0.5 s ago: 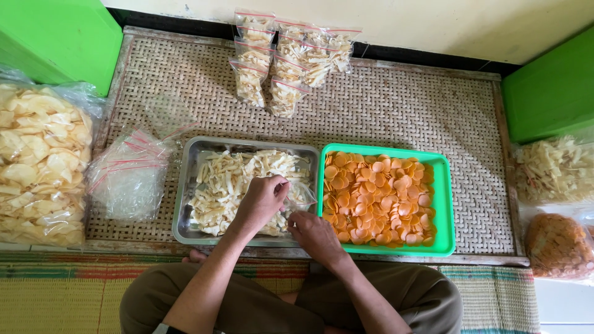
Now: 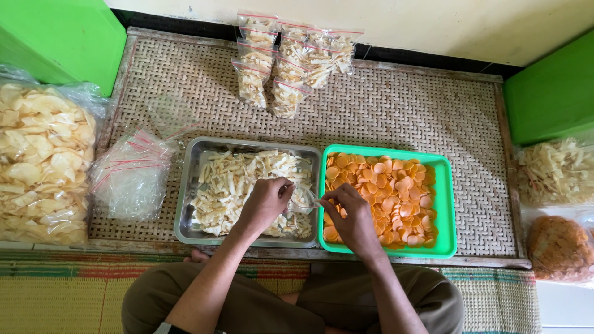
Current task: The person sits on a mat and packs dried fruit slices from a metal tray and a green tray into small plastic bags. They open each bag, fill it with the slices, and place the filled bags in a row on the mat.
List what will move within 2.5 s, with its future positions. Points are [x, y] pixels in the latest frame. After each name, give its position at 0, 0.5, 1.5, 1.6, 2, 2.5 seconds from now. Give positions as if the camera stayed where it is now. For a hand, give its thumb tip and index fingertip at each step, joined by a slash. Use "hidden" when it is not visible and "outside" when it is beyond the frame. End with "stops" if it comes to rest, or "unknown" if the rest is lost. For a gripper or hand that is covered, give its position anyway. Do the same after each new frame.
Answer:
right hand: [321, 202]/[322, 201] [322, 202]/[318, 196] [286, 226]/[290, 225] [290, 225]/[294, 224] [307, 226]/[307, 223] [319, 206]/[320, 205]

